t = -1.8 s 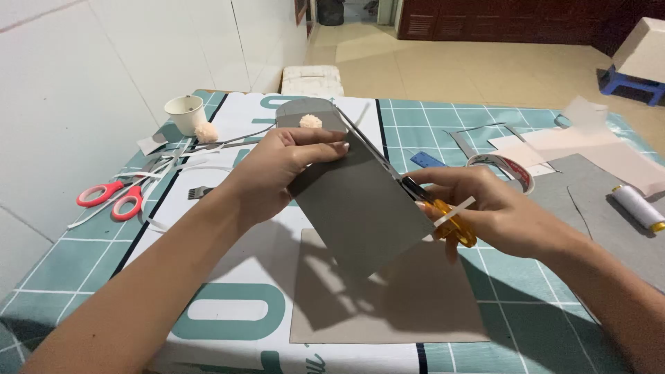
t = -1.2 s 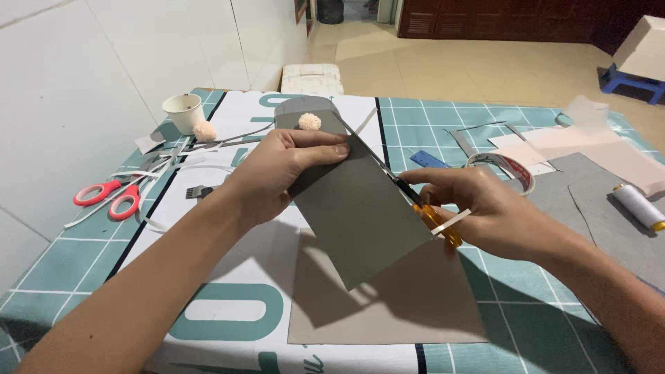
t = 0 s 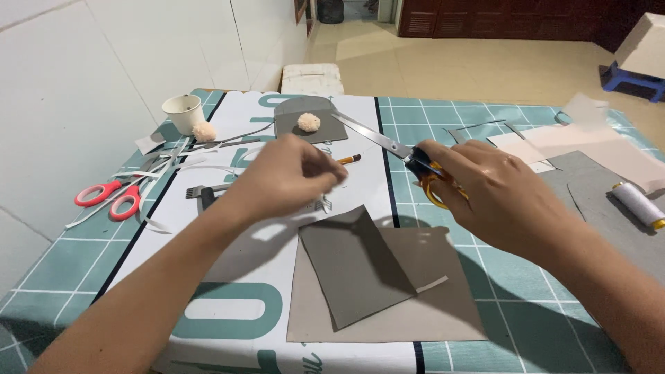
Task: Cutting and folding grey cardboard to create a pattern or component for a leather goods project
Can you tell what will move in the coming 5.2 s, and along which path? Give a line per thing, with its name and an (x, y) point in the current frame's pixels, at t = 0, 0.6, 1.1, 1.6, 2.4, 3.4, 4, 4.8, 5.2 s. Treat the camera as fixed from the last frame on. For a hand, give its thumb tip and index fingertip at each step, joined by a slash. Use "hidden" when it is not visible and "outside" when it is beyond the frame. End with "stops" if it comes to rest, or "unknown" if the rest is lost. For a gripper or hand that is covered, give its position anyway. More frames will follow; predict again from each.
grey rectangular sheet: (355, 267) (355, 267) (355, 267) (355, 267) (355, 267) (355, 267) (355, 267) (400, 179) (410, 200)
yellow-handled scissors: (414, 161) (422, 178) (422, 185) (425, 190) (420, 186) (425, 184) (423, 163) (462, 132) (472, 133)
left hand: (343, 177)/(345, 185) (323, 204)/(327, 200) (325, 201)/(322, 201) (170, 220)/(170, 213) outside outside (344, 258)/(332, 203) (390, 194)/(375, 190) (385, 315)/(448, 217)
right hand: (436, 182)/(423, 151) (439, 195)/(434, 172) (441, 201)/(438, 184) (440, 210)/(444, 196) (438, 208)/(436, 188) (437, 206)/(439, 191) (432, 193)/(432, 165) (439, 146)/(435, 152) (433, 159)/(425, 151)

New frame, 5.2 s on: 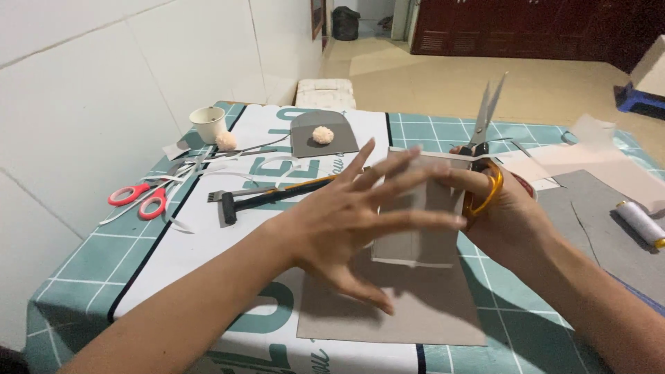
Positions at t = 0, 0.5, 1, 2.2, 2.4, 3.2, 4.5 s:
grey rectangular sheet: (418, 210) (369, 153) (314, 86) (332, 94) (332, 95) (383, 238) (356, 254)
yellow-handled scissors: (477, 150) (441, 157) (424, 173) (420, 173) (420, 174) (437, 159) (442, 177)
short white tape offcut: hidden hidden (386, 98) (406, 115) (405, 116) (389, 107) hidden
left hand: (391, 315)/(452, 225) (364, 161)/(358, 163) (326, 118)/(326, 127) (339, 127)/(342, 136) (339, 127)/(342, 138) (364, 269)/(314, 248) (162, 181)/(164, 171)
right hand: (440, 173)/(433, 165) (457, 145)/(434, 174) (420, 182)/(410, 193) (416, 193)/(400, 179) (413, 196)/(400, 180) (449, 189)/(442, 159) (442, 206)/(448, 165)

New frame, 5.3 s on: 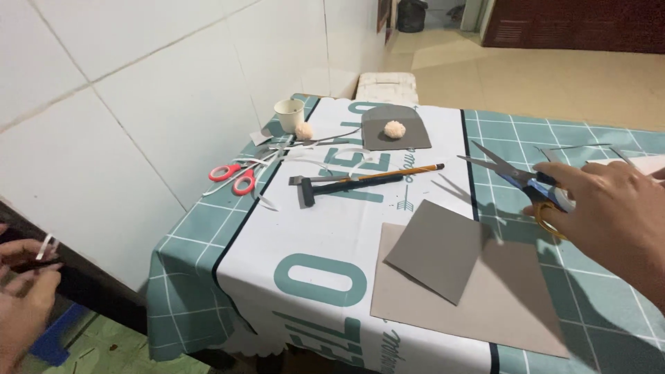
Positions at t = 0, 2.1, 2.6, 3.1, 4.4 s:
grey rectangular sheet: (436, 250) (436, 250) (436, 250) (436, 250) (515, 193)
yellow-handled scissors: (528, 184) (533, 185) (512, 205) (517, 209) (551, 238)
short white tape offcut: (46, 247) hidden (57, 237) hidden hidden
right hand: (529, 208)/(544, 177) (527, 209)/(542, 173) (526, 226)/(536, 195) (515, 203)/(508, 202) (541, 169)/(523, 166)

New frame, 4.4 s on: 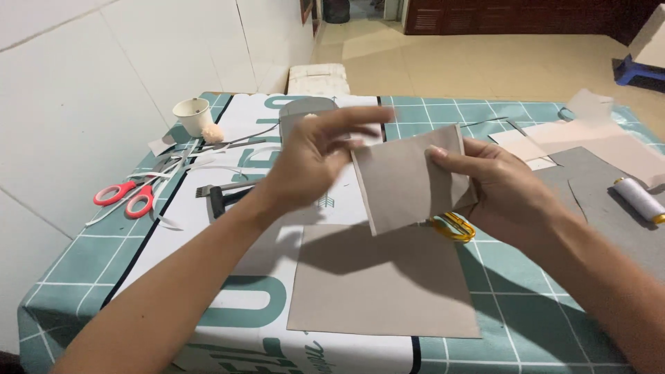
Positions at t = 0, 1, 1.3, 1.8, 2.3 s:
grey rectangular sheet: (412, 181) (399, 246) (430, 252) (430, 256) (424, 245)
left hand: (353, 150)/(391, 123) (398, 173)/(399, 165) (398, 190)/(406, 184) (401, 191)/(404, 178) (390, 189)/(398, 178)
right hand: (434, 152)/(421, 151) (407, 195)/(401, 185) (405, 196)/(394, 197) (404, 198)/(392, 200) (413, 184)/(402, 185)

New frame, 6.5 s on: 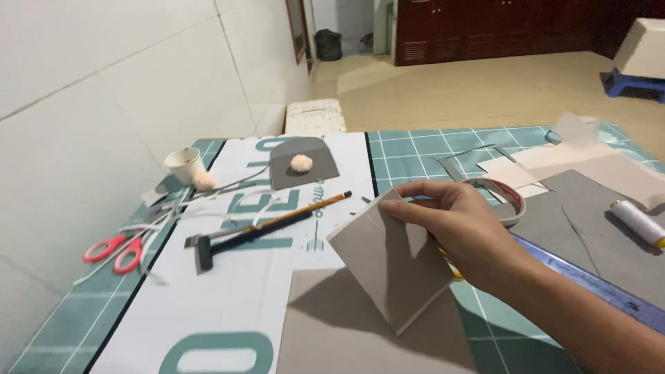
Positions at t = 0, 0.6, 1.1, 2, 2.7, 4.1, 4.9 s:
grey rectangular sheet: (391, 260) (403, 308) (414, 335) (418, 352) (415, 347) (460, 220) (395, 201)
right hand: (387, 202)/(386, 204) (391, 247)/(387, 238) (395, 255)/(390, 254) (403, 268)/(401, 274) (394, 259)/(391, 267) (479, 159)/(503, 143) (483, 170)/(481, 151)

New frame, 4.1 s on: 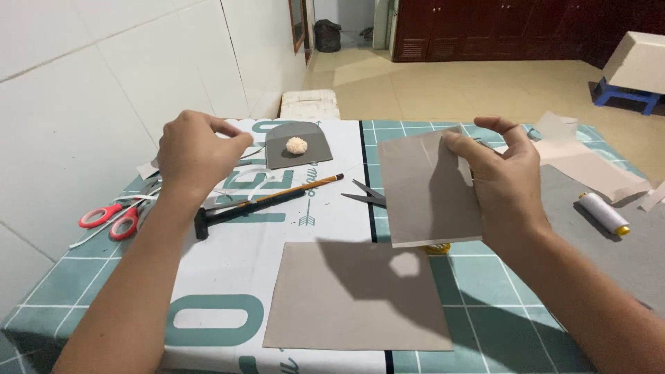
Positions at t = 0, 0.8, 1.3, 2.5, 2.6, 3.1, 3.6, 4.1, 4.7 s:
grey rectangular sheet: (431, 187) (379, 166) (366, 229) (386, 272) (384, 275) (383, 273) (379, 268) (380, 270) (385, 256)
left hand: (241, 141)/(244, 143) (349, 183)/(345, 192) (355, 198)/(348, 176) (360, 201)/(362, 206) (357, 204)/(360, 210) (358, 205)/(362, 215) (357, 200)/(363, 201) (366, 203)/(363, 206) (348, 189)/(349, 193)
right hand: (449, 134)/(476, 124) (455, 145)/(461, 132) (359, 235)/(350, 181) (369, 207)/(357, 211) (366, 210)/(356, 217) (366, 212)/(360, 220) (366, 203)/(363, 212) (372, 209)/(367, 204) (383, 190)/(376, 190)

